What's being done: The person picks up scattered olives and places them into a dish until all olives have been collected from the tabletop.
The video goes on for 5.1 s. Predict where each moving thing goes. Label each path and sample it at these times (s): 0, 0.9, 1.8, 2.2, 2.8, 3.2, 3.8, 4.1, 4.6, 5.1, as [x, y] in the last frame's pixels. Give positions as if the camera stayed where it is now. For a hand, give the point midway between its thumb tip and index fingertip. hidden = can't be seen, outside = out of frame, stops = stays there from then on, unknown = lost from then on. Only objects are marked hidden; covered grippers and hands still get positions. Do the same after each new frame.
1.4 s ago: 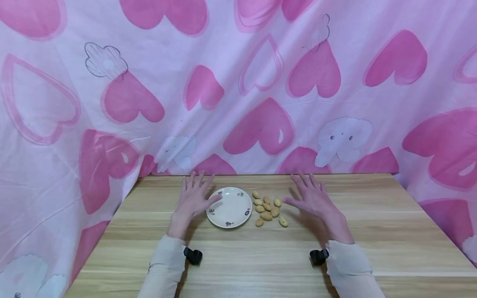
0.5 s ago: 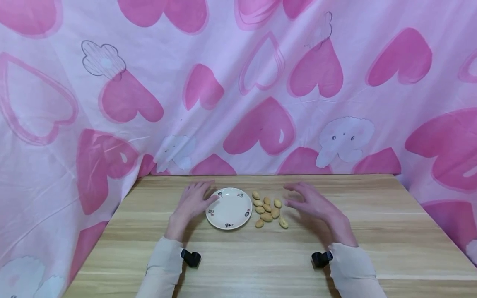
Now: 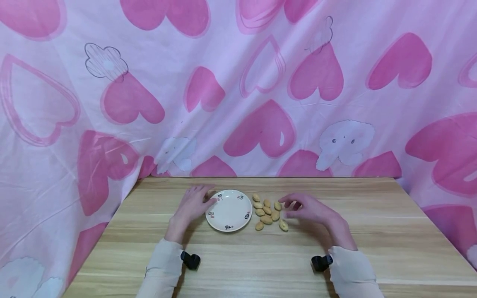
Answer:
yellowish olive: [283, 226] [283, 225] [282, 224] [280, 221] [271, 214] [262, 209] [248, 206] [241, 207] [234, 209] [233, 209]
right hand: [283, 211] [284, 225] [284, 225] [281, 222] [270, 215] [262, 211] [247, 209] [241, 209] [233, 210] [235, 207]

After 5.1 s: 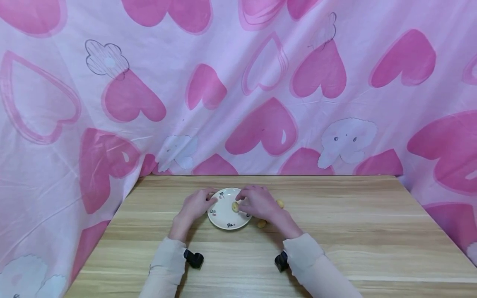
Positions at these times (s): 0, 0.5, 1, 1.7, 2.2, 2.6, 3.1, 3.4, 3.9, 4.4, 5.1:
yellowish olive: [268, 218] [268, 218] [268, 218] [268, 218] [268, 218] [267, 219] [268, 219] [267, 218] [264, 217] [258, 215] [249, 211]
right hand: [237, 206] [245, 206] [253, 209] [263, 216] [269, 223] [268, 222] [269, 222] [267, 222] [264, 219] [259, 217] [249, 213]

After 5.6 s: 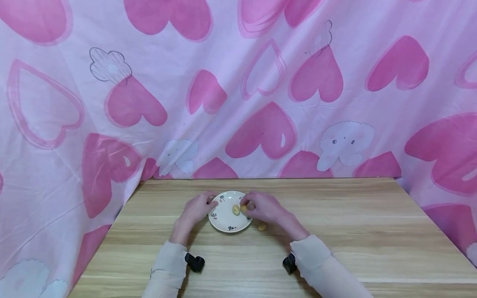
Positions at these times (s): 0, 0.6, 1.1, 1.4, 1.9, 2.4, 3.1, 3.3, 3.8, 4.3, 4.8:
yellowish olive: hidden hidden hidden hidden hidden hidden [275, 218] [275, 218] [273, 217] [268, 215] [259, 214]
right hand: [244, 211] [241, 211] [246, 208] [250, 209] [262, 209] [269, 213] [275, 219] [275, 220] [272, 220] [268, 218] [259, 217]

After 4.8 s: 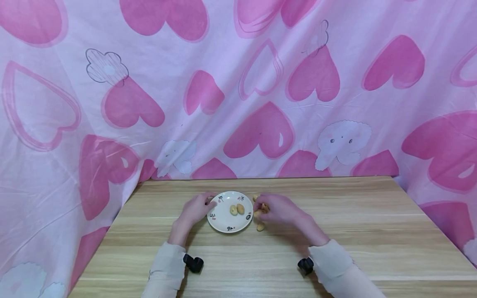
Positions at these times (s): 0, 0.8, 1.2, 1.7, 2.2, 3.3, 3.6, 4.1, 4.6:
yellowish olive: [258, 214] [246, 214] [242, 215] stops
right hand: [257, 217] [244, 218] [241, 218] [239, 219] [247, 215] [260, 214] [260, 214] [259, 216] [256, 216]

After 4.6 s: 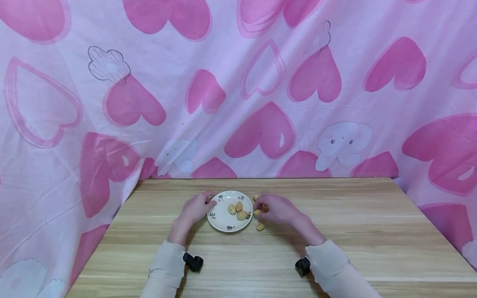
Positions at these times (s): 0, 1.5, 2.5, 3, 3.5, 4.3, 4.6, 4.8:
yellowish olive: [257, 213] [239, 213] [230, 219] stops
right hand: [256, 216] [238, 216] [228, 221] [228, 222] [237, 217] [263, 210] [268, 210] [271, 208]

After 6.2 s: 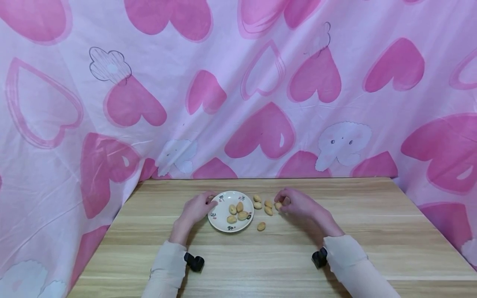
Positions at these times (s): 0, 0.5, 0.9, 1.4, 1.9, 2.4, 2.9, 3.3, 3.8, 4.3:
yellowish olive: [279, 205] [278, 205] [276, 203] [272, 203] [264, 204] [256, 203] [251, 204] [247, 204] stops
right hand: [279, 208] [279, 207] [277, 206] [272, 206] [264, 206] [255, 206] [249, 207] [246, 208] [244, 208] [252, 205]

